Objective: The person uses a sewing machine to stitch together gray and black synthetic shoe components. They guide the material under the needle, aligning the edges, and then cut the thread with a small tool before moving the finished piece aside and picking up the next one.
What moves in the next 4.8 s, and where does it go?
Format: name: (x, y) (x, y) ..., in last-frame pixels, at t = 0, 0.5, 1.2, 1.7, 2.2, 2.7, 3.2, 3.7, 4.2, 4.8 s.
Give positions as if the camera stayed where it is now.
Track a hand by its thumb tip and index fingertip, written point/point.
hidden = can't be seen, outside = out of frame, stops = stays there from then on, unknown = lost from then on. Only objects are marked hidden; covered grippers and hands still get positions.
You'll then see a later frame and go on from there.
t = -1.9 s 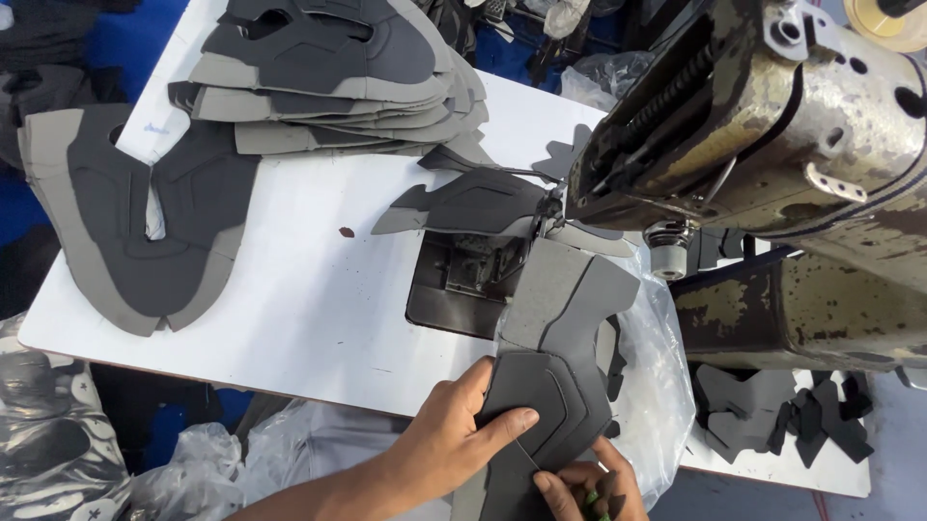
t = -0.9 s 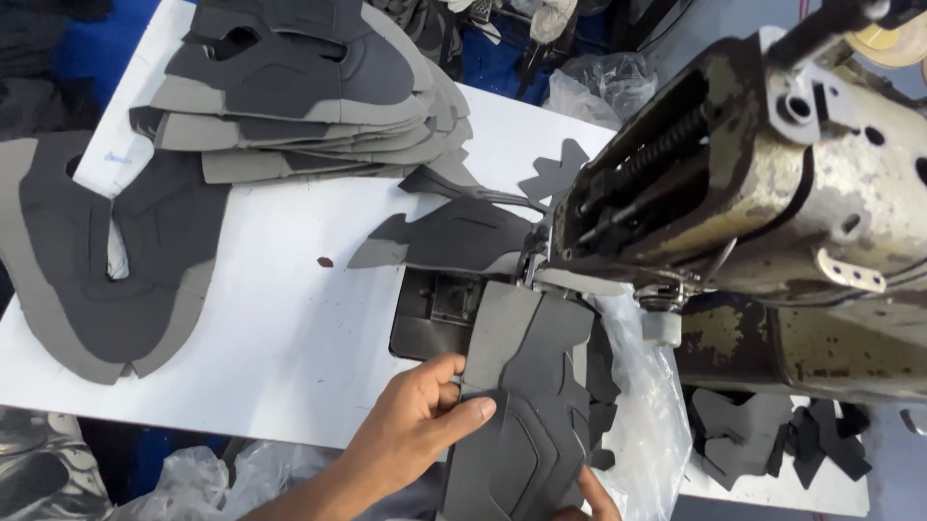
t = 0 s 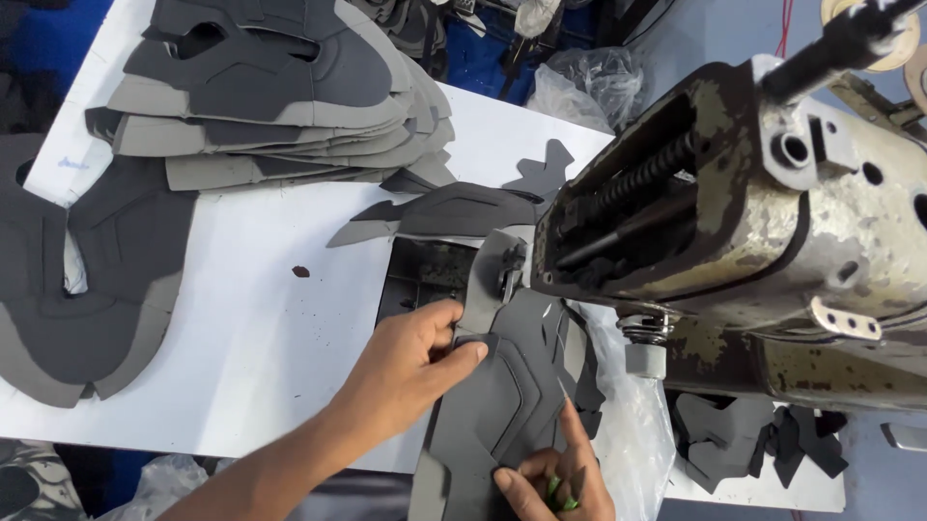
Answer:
green-handled thread snips: (561, 493) (587, 435) (600, 390) (605, 355) (562, 351) (560, 342) (557, 389) (526, 433) (634, 412) (604, 390)
gray and black shoe upper: (504, 391) (518, 356) (528, 348) (532, 327) (486, 322) (478, 319) (484, 309) (489, 310) (496, 322) (487, 274)
left hand: (480, 350)/(460, 339) (492, 307)/(485, 295) (492, 340)/(470, 296) (495, 325)/(479, 298) (484, 283)/(514, 263) (485, 326)/(490, 246) (485, 293)/(511, 245) (492, 275)/(516, 235) (482, 276)/(499, 240) (474, 304)/(470, 275)
right hand: (504, 469)/(567, 397) (528, 422)/(581, 353) (536, 396)/(582, 324) (547, 356)/(559, 367) (501, 343)/(532, 300) (503, 333)/(533, 294) (500, 372)/(514, 355) (542, 389)/(528, 394) (578, 383)/(594, 377) (559, 356)/(570, 363)

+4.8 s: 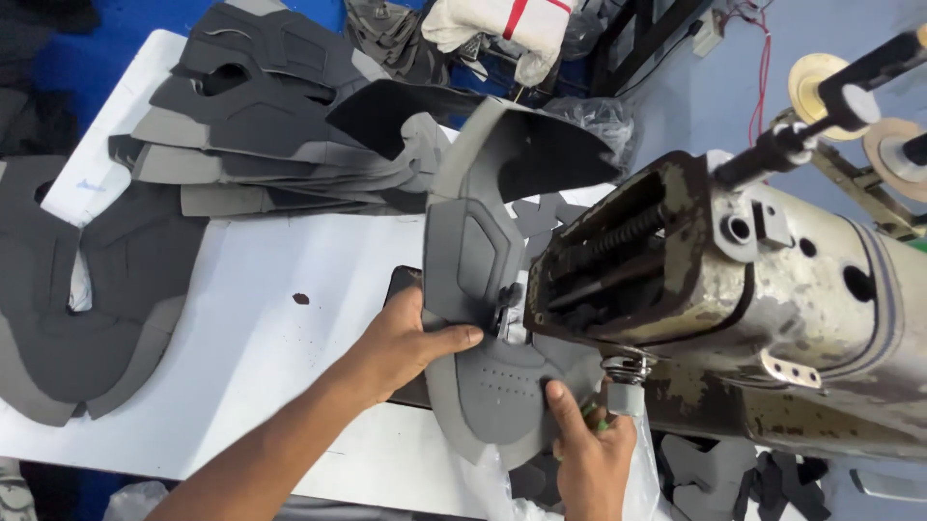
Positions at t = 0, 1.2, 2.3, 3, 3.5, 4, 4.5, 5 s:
green-handled thread snips: (597, 420) hidden (347, 409) (285, 403) (366, 518) (477, 466) (575, 419) (552, 422)
gray and black shoe upper: (406, 116) (406, 116) (196, 237) (109, 272) outside (281, 105) stops
gray and black shoe upper: (490, 304) (483, 341) (467, 418) (467, 418) (467, 418) (467, 418) (459, 370) (449, 328)
left hand: (477, 334)/(473, 305) (286, 244)/(264, 192) (165, 346)/(169, 304) (214, 373)/(202, 339) (43, 70)/outside (375, 200)/(362, 164) (445, 332)/(445, 284) (442, 309)/(452, 258)
right hand: (555, 386)/(565, 392) (594, 345)/(602, 340) (287, 416)/(351, 379) (216, 394)/(283, 377) outside/(368, 507) (494, 498)/(505, 493) (533, 393)/(557, 353) (513, 392)/(540, 354)

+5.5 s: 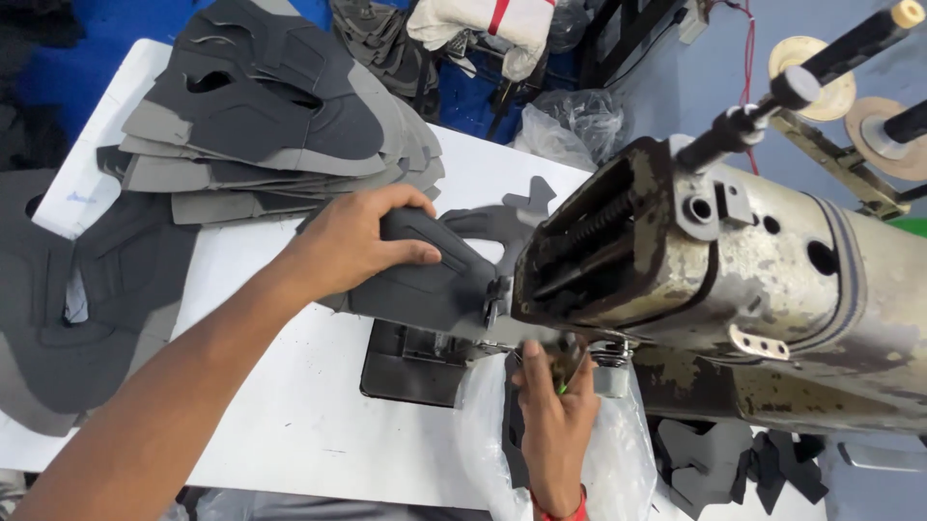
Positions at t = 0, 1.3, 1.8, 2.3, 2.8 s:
green-handled thread snips: (565, 369) (545, 209) (534, 213) hidden hidden
small dark gray overlay piece: (530, 200) (530, 200) (506, 230) hidden hidden
left hand: (439, 266)/(429, 225) (309, 428)/(300, 419) (310, 432)/(301, 429) (309, 429)/(300, 424) (315, 436)/(304, 432)
right hand: (536, 346)/(544, 336) (539, 231)/(565, 224) (518, 240)/(550, 232) (611, 258)/(627, 249) (648, 231)/(645, 211)

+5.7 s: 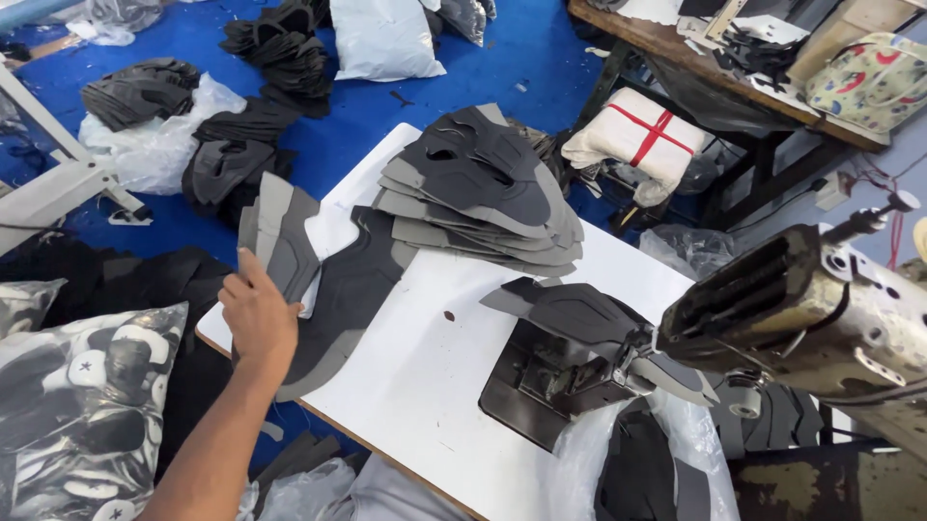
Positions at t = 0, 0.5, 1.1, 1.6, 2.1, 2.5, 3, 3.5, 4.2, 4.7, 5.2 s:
gray and black shoe upper: (311, 289) (467, 384) (567, 459) (571, 456) (571, 462) (564, 462) (570, 469) (555, 481) (576, 479) (573, 477) (563, 471)
small dark gray overlay piece: hidden hidden (528, 500) (523, 477) (521, 480) (519, 470) (522, 474) (510, 448) (515, 444) (513, 439) (511, 436)
left hand: (300, 305)/(243, 254) (394, 427)/(401, 411) (512, 475)/(530, 476) (520, 490)/(527, 485) (520, 517)/(529, 484) (516, 506)/(520, 475) (516, 507)/(517, 478) (523, 507)/(523, 497) (535, 503)/(530, 496) (535, 496)/(524, 485) (528, 484)/(520, 466)

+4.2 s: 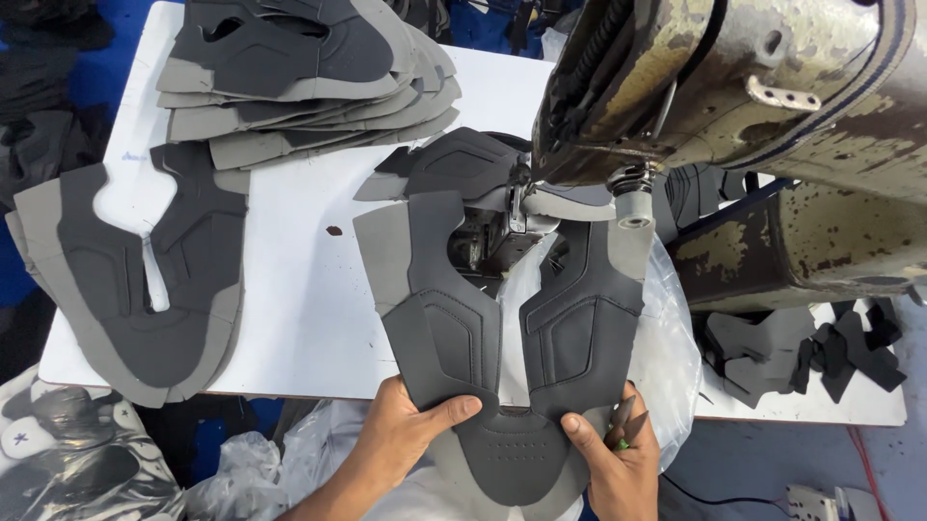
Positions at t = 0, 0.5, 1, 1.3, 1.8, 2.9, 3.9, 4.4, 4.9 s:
green-handled thread snips: (621, 426) (622, 424) (626, 417) (542, 414) (612, 453) (597, 440) (600, 347) (607, 301) (604, 288)
gray and black shoe upper: (507, 362) (505, 361) (494, 359) (491, 360) (544, 353) (540, 337) (526, 272) (527, 249) (528, 245)
small dark gray overlay piece: (439, 352) (436, 347) (432, 346) (447, 368) (530, 388) (517, 375) (510, 287) (518, 263) (515, 247)
left hand: (474, 402)/(473, 393) (473, 394)/(465, 384) (461, 387)/(454, 368) (470, 411)/(469, 392) (522, 433)/(515, 407) (489, 322)/(461, 350) (491, 220)/(468, 244) (494, 210)/(471, 231) (487, 268)/(476, 235)
right hand: (569, 415)/(591, 371) (566, 413)/(590, 369) (585, 391)/(603, 373) (498, 411)/(507, 377) (558, 439)/(571, 415) (548, 431)/(580, 386) (539, 341)/(587, 281) (544, 302)/(590, 249) (541, 290)/(585, 231)

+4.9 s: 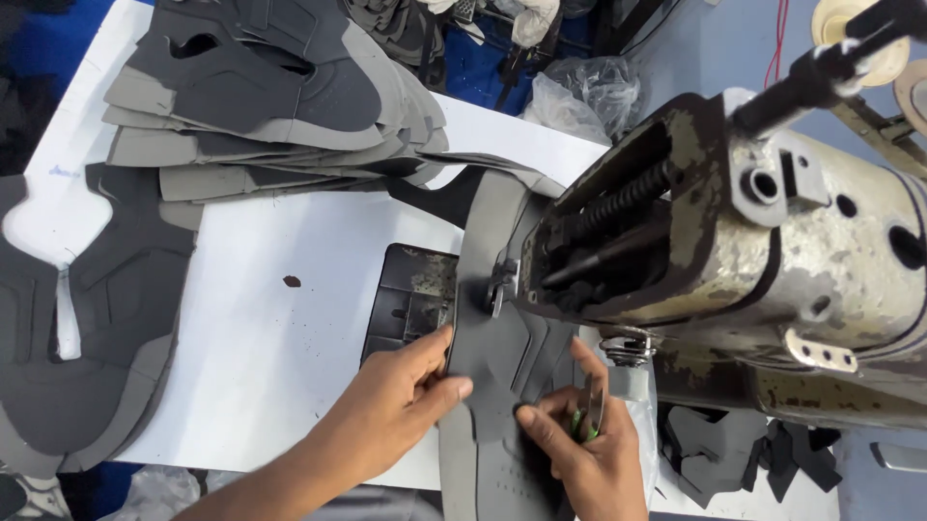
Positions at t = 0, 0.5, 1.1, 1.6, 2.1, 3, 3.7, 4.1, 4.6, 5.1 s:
green-handled thread snips: (587, 412) (590, 368) (537, 358) (562, 350) (527, 424) (596, 432) (597, 391) hidden hidden hidden
gray and black shoe upper: (442, 185) (442, 185) (442, 185) (442, 185) (442, 185) (442, 185) (442, 185) (442, 185) (442, 185) outside
gray and black shoe upper: (514, 355) (516, 330) (464, 333) (461, 324) (469, 319) (473, 322) (480, 315) (483, 313) (487, 317) (453, 284)
small dark gray overlay piece: (500, 355) (502, 329) (480, 316) (481, 296) hidden hidden hidden hidden hidden hidden
left hand: (469, 387)/(460, 336) (478, 327)/(455, 324) (469, 293)/(486, 276) (471, 332)/(492, 269) (480, 285)/(503, 248) (466, 314)/(483, 274) (471, 317)/(461, 278) (472, 320)/(461, 283) (392, 163)/(413, 79) (218, 3)/(249, 40)
right hand: (521, 407)/(573, 338) (530, 368)/(540, 379) (481, 345)/(515, 305) (510, 339)/(530, 300) (500, 409)/(489, 414) (597, 397)/(607, 402) (560, 366)/(565, 393) (564, 361)/(567, 377) (559, 364)/(564, 387) (645, 408)/(641, 382)

